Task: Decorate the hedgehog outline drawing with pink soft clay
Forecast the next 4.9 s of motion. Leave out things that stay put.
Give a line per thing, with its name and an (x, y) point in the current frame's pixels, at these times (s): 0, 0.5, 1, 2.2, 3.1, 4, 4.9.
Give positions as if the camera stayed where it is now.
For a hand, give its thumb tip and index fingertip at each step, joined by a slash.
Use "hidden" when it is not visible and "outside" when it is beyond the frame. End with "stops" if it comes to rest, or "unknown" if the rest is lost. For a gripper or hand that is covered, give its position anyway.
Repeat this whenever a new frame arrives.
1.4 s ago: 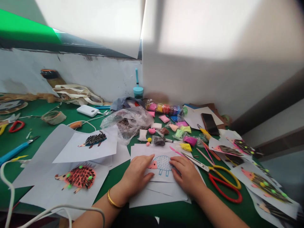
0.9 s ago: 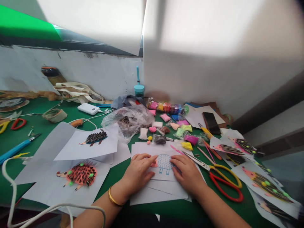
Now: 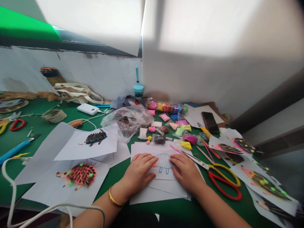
pink clay lump: (148, 142) (148, 142) (148, 144) (160, 155) (161, 154) (166, 145) (166, 145)
left hand: (152, 173)/(159, 159) (155, 173)/(157, 156) (149, 143)/(147, 144) (161, 153)/(159, 161) (164, 155)/(161, 157) (160, 153)/(160, 153) (160, 152)/(159, 160)
right hand: (174, 166)/(169, 161) (176, 151)/(173, 151) (170, 149)/(164, 146) (163, 156)/(161, 156) (163, 157)/(161, 156) (170, 147)/(166, 143) (167, 156)/(162, 152)

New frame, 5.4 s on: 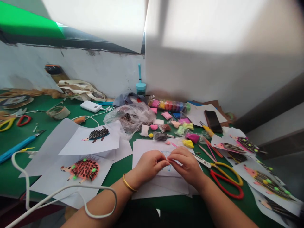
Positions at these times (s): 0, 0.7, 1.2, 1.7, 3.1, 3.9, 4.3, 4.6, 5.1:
small pink clay strip: (168, 160) (177, 169) (175, 167) (175, 166) (177, 171) (179, 171) (176, 174) (173, 174) (173, 172)
left hand: (169, 163)/(166, 164) (176, 205)/(176, 185) (175, 205)/(175, 185) (175, 206)/(176, 185) (169, 195)/(171, 185) (168, 195)/(171, 182) stops
right hand: (171, 160)/(168, 159) (183, 172)/(175, 167) (182, 178)/(175, 168) (181, 177)/(173, 165) (183, 176)/(177, 171) (185, 174)/(181, 169) (182, 181)/(175, 173) (180, 180)/(174, 172) (180, 178)/(174, 169)

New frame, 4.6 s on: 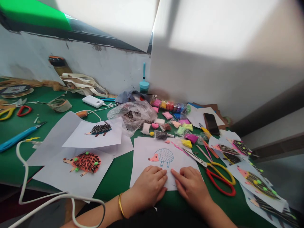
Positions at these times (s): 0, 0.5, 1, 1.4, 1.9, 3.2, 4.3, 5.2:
small pink clay strip: (172, 171) (172, 169) (176, 166) (172, 169) (171, 168) (172, 168) (170, 163) (165, 168)
right hand: (178, 177)/(172, 169) (178, 175)/(172, 166) (179, 175)/(174, 165) (176, 178)/(172, 167) (175, 177)/(172, 165) (177, 178)/(173, 168) (182, 170)/(175, 163) (181, 169)/(173, 164)

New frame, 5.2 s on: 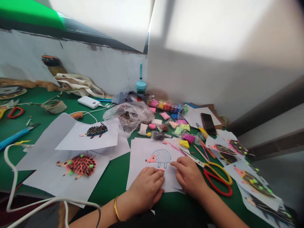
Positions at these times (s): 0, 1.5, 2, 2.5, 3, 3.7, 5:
small pink clay strip: (162, 170) (162, 171) (161, 171) (163, 171) (169, 169) (165, 163) (163, 167)
right hand: (178, 170)/(171, 165) (171, 181)/(162, 170) (170, 179)/(160, 169) (171, 179)/(162, 170) (174, 172)/(169, 170) (168, 165)/(165, 166) (169, 173)/(162, 167)

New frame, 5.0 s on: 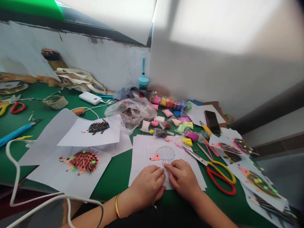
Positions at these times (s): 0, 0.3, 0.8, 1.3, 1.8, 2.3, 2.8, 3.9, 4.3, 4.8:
right hand: (171, 171)/(164, 165) (171, 170)/(165, 166) (171, 170)/(165, 165) (170, 170)/(164, 164) (167, 165)/(165, 166) (167, 163)/(165, 164) (167, 166)/(164, 165) stops

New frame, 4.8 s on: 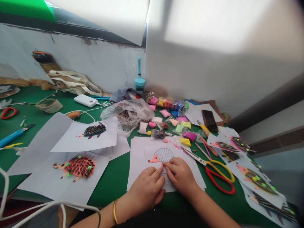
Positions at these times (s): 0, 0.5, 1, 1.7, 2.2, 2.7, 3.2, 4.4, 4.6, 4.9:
right hand: (168, 167)/(162, 164) (168, 167)/(162, 164) (167, 167)/(162, 164) (168, 168)/(162, 166) (168, 171)/(162, 168) (167, 171)/(161, 169) (168, 169)/(162, 166) (167, 176)/(162, 172) stops

